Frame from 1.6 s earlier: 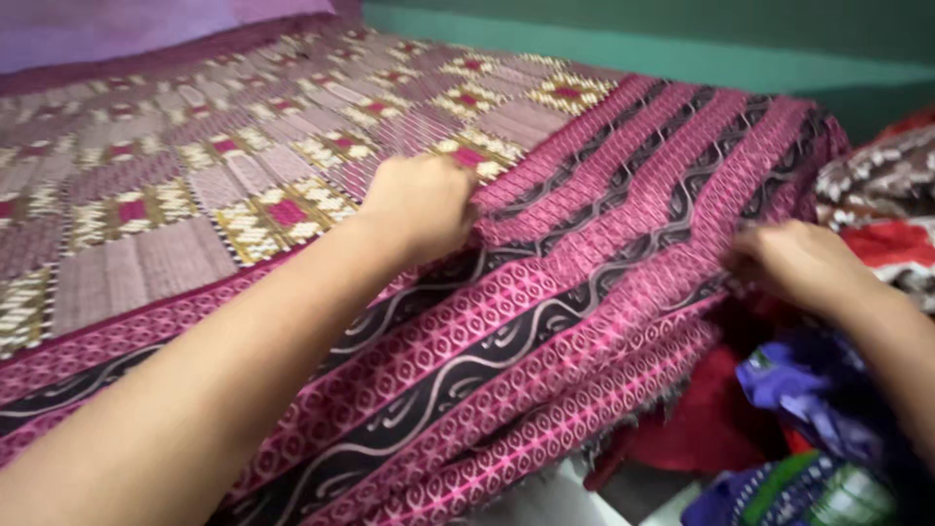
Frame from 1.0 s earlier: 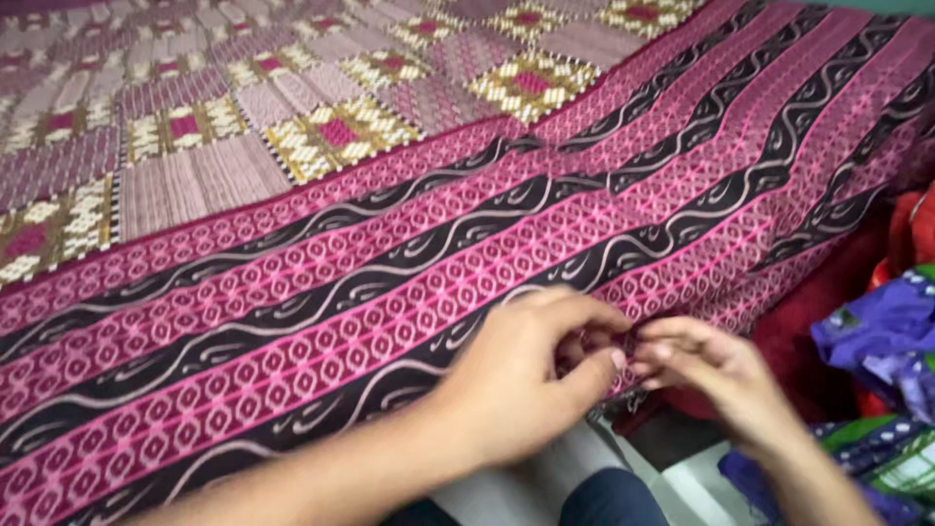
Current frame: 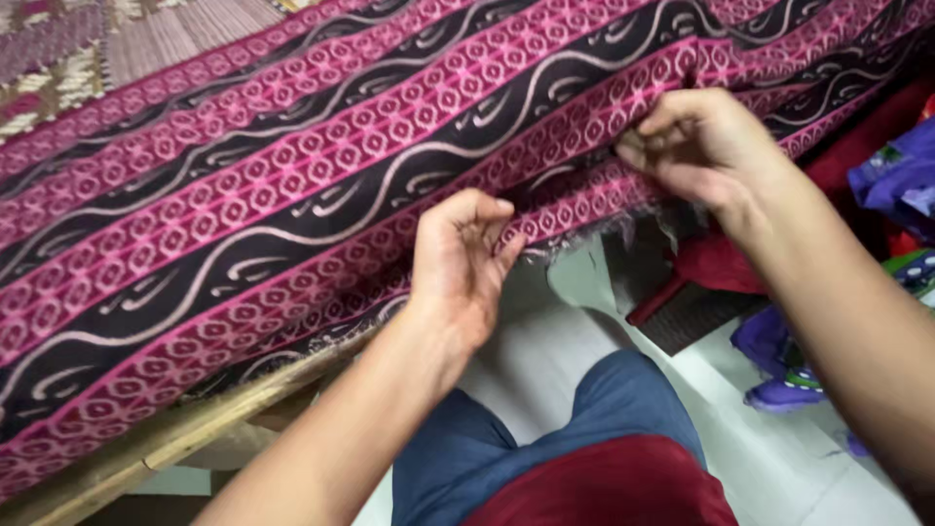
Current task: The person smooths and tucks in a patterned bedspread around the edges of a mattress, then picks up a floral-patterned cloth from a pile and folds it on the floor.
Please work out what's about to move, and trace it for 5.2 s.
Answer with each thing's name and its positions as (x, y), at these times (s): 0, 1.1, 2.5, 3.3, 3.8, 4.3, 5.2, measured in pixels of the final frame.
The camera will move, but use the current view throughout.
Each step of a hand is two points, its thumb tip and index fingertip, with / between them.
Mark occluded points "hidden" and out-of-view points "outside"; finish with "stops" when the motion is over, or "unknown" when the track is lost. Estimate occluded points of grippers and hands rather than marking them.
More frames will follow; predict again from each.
pink patterned bedspread: (336, 161) (448, 93) (539, 68) (485, 39) (462, 42) outside outside
left hand: (493, 208)/(485, 211) (562, 358)/(552, 313) (810, 184)/(764, 161) (749, 225)/(721, 203) (787, 237)/(803, 217) (575, 57)/outside (232, 49)/outside
right hand: (656, 118)/(660, 122) (666, 221)/(678, 206) (891, 102)/(892, 88) (902, 83)/(907, 86) outside (760, 126)/(807, 39) outside

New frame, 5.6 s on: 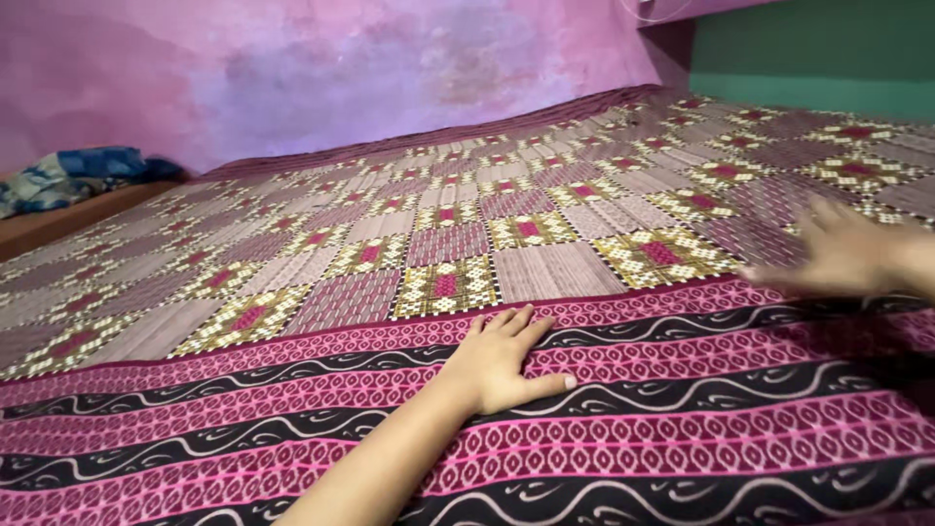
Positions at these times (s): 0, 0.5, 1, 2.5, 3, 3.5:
pink patterned bedspread: (482, 278) (465, 283) (456, 286) (623, 301) (554, 186) outside
left hand: (570, 387)/(548, 315) (554, 345)/(529, 283) (546, 343)/(550, 285) (682, 525)/(661, 362) outside/(554, 468) outside/(347, 436)
right hand: (755, 279)/(805, 225) (672, 328)/(681, 243) (624, 365)/(591, 268) outside/(732, 366) outside/(598, 439) outside/(801, 420)

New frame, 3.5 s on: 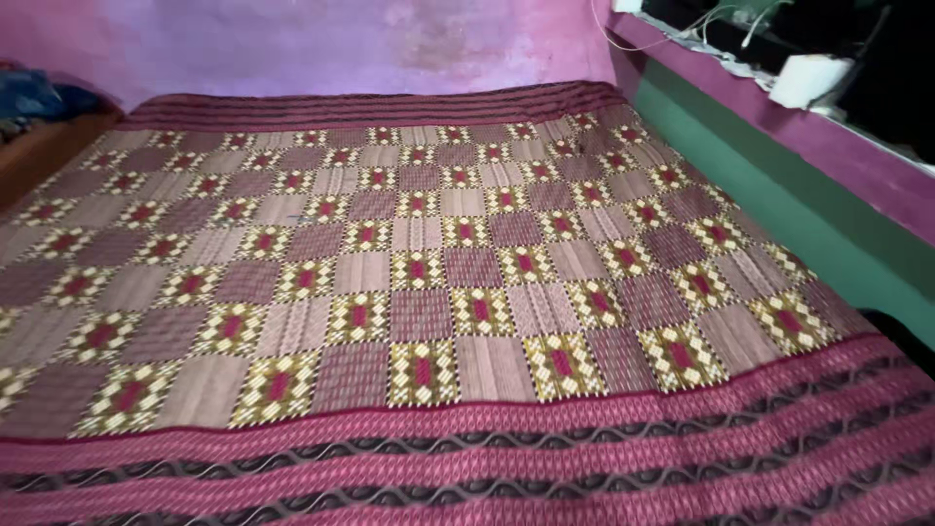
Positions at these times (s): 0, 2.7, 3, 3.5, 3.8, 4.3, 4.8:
left hand: (394, 500)/(381, 431) outside unknown
right hand: (560, 506)/(557, 421) (616, 282)/(590, 226) (98, 224)/outside outside unknown

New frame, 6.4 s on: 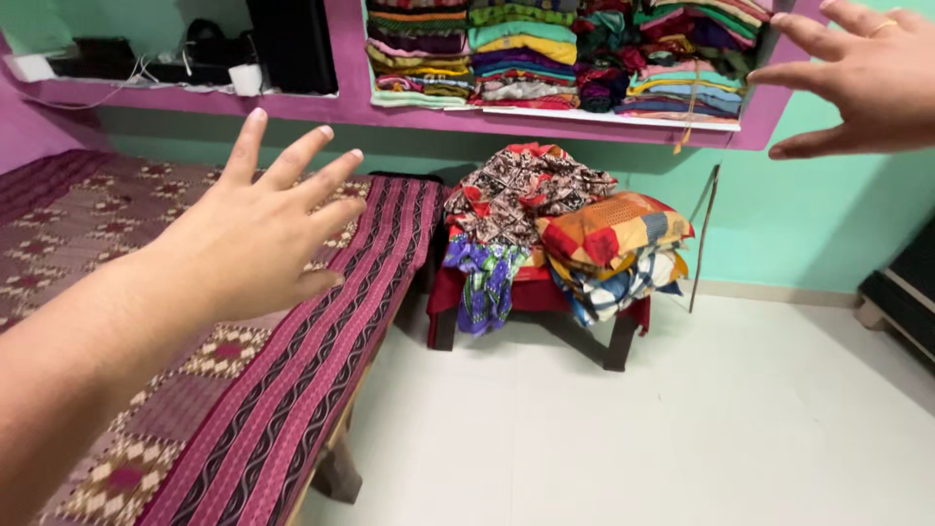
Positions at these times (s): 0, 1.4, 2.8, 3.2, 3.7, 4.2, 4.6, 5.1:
brown and red floral cloth: (519, 197) (545, 178) (658, 272) (731, 320) (745, 414) (727, 362) (689, 365) (700, 396)
left hand: (335, 275)/(357, 192) (485, 167)/(492, 145) (555, 210)/(583, 173) (663, 280)/(673, 265) (763, 325)/(775, 326) (758, 266)/(745, 271) (615, 183)/(615, 192) (792, 333)/(814, 288)
right hand: (778, 155)/(760, 70) (605, 194)/(593, 177) (724, 276)/(709, 263) (876, 266)/(869, 298) (835, 352)/(840, 327) (929, 322)/(895, 321) outside (793, 299)/(777, 308)

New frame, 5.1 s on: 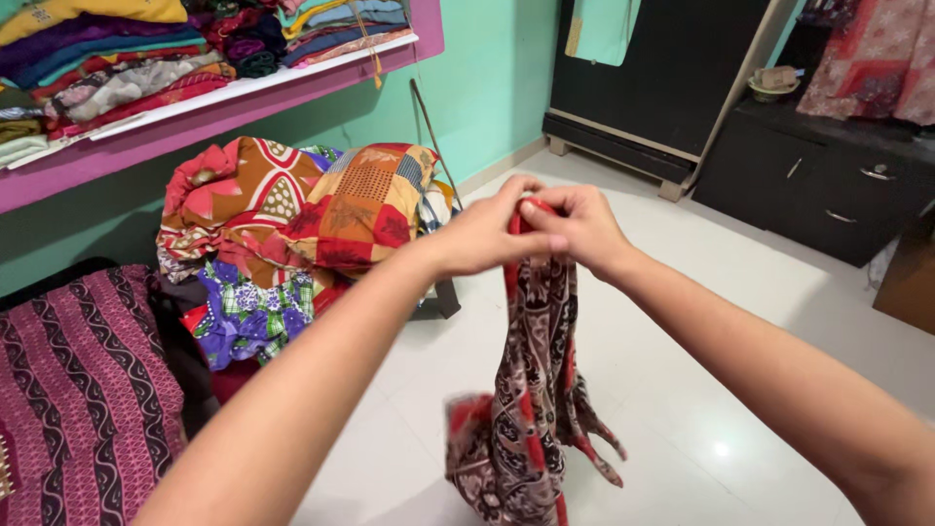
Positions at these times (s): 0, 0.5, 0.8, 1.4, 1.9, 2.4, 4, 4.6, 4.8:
brown and red floral cloth: (533, 373) (526, 349) (503, 327) (479, 317) (526, 363) (515, 321) (512, 384) (584, 340) (598, 331)
left hand: (550, 237)/(536, 185) (521, 121)/(526, 124) (466, 71)/(475, 72) (267, 204)/(247, 203) (487, 243)/(502, 228) (388, 137)/(371, 153) (456, 217)/(445, 211) (571, 221)/(565, 208) (550, 272)/(551, 250)
right hand: (529, 204)/(523, 219) (538, 280)/(541, 272) (561, 296)/(557, 292) (574, 141)/(568, 135) (514, 246)/(516, 220) (652, 308)/(653, 285) (686, 104)/(681, 117) (615, 188)/(602, 179) (639, 173)/(628, 169)

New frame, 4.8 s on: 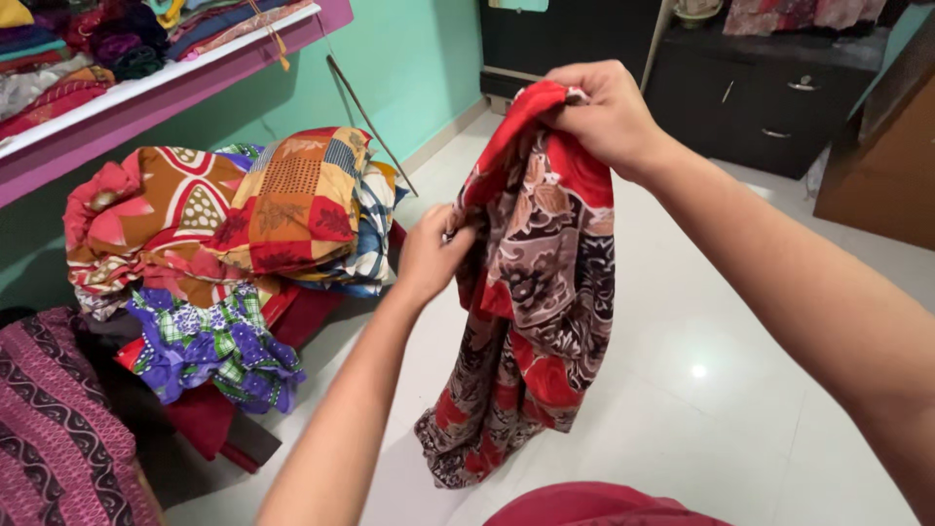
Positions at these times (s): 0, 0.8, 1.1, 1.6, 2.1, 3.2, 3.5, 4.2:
brown and red floral cloth: (526, 285) (537, 305) (539, 351) (524, 321) (541, 325) (515, 353) (510, 352) (528, 302)
left hand: (474, 231)/(472, 208) (385, 287)/(388, 284) (515, 238)/(512, 239) (454, 285)/(458, 314) (431, 367)/(428, 372) (469, 289)/(470, 286) (448, 330)/(447, 318) (442, 211)/(430, 203)
right hand: (541, 113)/(529, 111) (656, 163)/(645, 161) (545, 257)/(523, 230) (565, 212)/(558, 204) (619, 182)/(624, 196) (520, 255)/(506, 246) (505, 260)/(493, 255) (601, 167)/(595, 154)

